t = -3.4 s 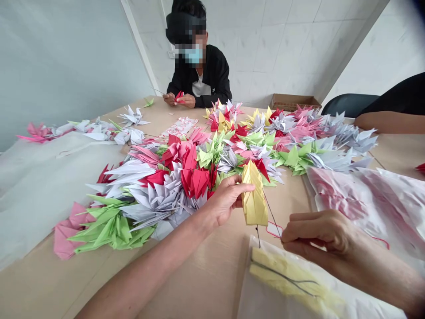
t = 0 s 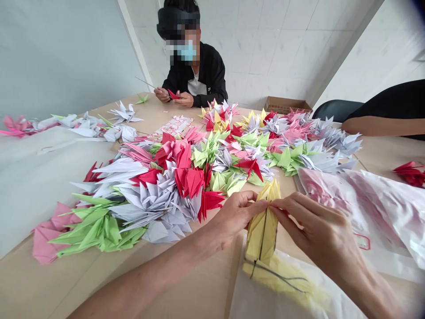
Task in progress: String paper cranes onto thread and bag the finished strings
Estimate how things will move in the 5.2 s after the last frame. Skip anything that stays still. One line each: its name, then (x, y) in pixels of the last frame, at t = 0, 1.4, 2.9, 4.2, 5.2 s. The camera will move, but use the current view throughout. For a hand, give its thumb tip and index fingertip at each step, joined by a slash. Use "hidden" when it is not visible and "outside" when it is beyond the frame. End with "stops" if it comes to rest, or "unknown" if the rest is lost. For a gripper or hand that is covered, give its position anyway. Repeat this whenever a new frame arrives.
string of yellow paper cranes on dark thread: (264, 222) (265, 222) (266, 221) (262, 214) (272, 215)
left hand: (280, 200)/(272, 209) (279, 236)/(267, 188) (278, 229)/(260, 183) (276, 220)/(267, 193) (279, 225)/(268, 227)
right hand: (280, 211)/(274, 210) (287, 217)/(279, 218) (280, 210)/(279, 214) (283, 202)/(290, 191) (270, 212)/(268, 211)

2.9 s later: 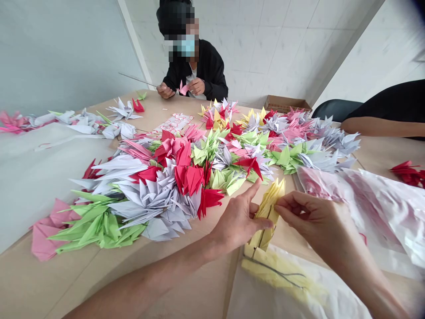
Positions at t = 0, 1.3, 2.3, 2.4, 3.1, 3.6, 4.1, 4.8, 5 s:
string of yellow paper cranes on dark thread: (265, 218) (261, 212) (270, 212) (271, 216) (266, 217) (261, 220) (256, 224) (274, 208) (272, 209)
left hand: (277, 226)/(260, 181) (275, 217)/(266, 191) (278, 222)/(267, 224) (278, 225)/(266, 228) (273, 209)/(262, 210) (271, 211)/(261, 208) (272, 209)/(263, 198) (280, 234)/(269, 203) (279, 220)/(270, 206)
right hand: (279, 208)/(277, 212) (282, 200)/(289, 188) (269, 209)/(267, 209) (269, 211)/(267, 212) (264, 213)/(262, 217) (260, 216)/(262, 223) (257, 218)/(260, 224) (277, 202)/(271, 202) (273, 203)/(266, 203)

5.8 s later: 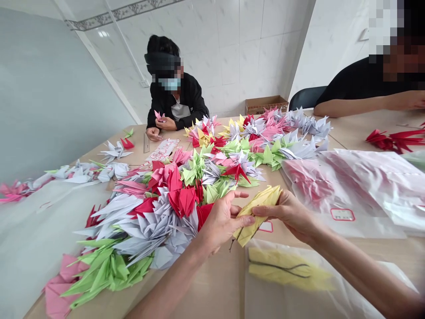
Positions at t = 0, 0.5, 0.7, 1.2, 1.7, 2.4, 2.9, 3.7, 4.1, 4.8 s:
string of yellow paper cranes on dark thread: (256, 214) (256, 214) (256, 214) (255, 216) (248, 208) (245, 217) (245, 225) (236, 208) (252, 226) (258, 230)
left hand: (259, 219)/(249, 196) (256, 222)/(252, 221) (257, 222)/(253, 220) (262, 224)/(256, 218) (254, 214)/(251, 204) (246, 202)/(259, 206) (246, 205)/(263, 217) (235, 195)/(245, 201) (252, 214)/(264, 226) (258, 222)/(270, 230)
right hand: (254, 211)/(250, 207) (254, 212)/(250, 210) (254, 212)/(252, 210) (254, 212)/(253, 209) (249, 204)/(246, 200) (259, 205)/(252, 203) (257, 203)/(256, 210) unknown

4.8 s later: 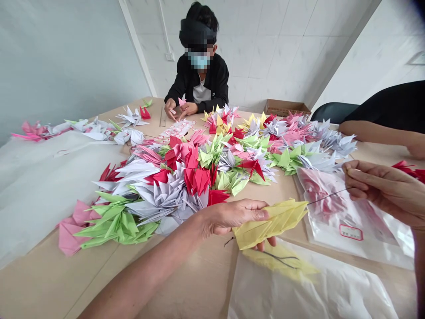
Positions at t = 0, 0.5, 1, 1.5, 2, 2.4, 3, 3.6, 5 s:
string of yellow paper cranes on dark thread: (268, 223) (262, 220) (263, 198) (252, 205) (255, 209) (255, 208) (257, 209) (259, 206) (262, 205)
left hand: (277, 215)/(284, 225) (275, 214)/(275, 218) (276, 214)/(268, 190) (265, 213)/(260, 196) (267, 215)/(263, 200) (266, 215)/(263, 200) (267, 214)/(266, 200) (268, 217)/(268, 198) (266, 225)/(268, 198)
right hand: (348, 171)/(348, 178) (291, 207)/(296, 214) (281, 208)/(277, 210) (282, 196)/(280, 202) (285, 195)/(284, 200) (287, 194)/(287, 198) (299, 192)/(298, 194) (304, 189)/(300, 189) (301, 188)/(302, 189)

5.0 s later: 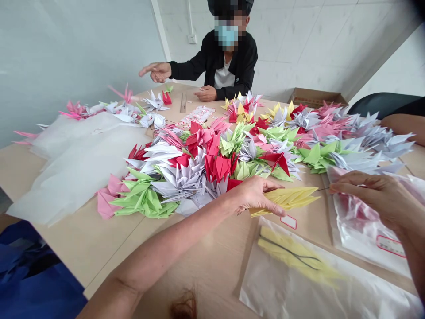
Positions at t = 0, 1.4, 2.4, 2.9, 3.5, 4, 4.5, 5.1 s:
string of yellow paper cranes on dark thread: (284, 199) (282, 201) (275, 202) (276, 204) (272, 205) stops
left hand: (291, 220)/(293, 193) (282, 219)/(280, 196) (270, 222)/(273, 192) (283, 212)/(277, 199) (283, 215)/(274, 201) stops

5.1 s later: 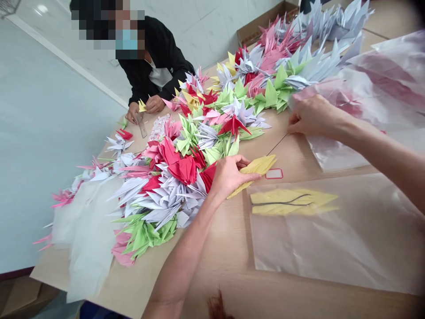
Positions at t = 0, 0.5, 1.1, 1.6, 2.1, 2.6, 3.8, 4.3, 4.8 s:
string of yellow paper cranes on dark thread: (254, 171) (250, 175) (242, 171) (240, 160) (238, 167) (237, 170) (248, 171) (233, 165) (222, 155)
left hand: (263, 177)/(252, 167) (256, 177)/(253, 164) (252, 178)/(248, 151) (237, 180)/(236, 142) (246, 184)/(253, 165) (246, 183)/(251, 163) (249, 162)/(259, 165) (233, 149)/(243, 145) (215, 144)/(215, 138)
right hand: (291, 128)/(293, 129) (286, 146)/(262, 132) unknown

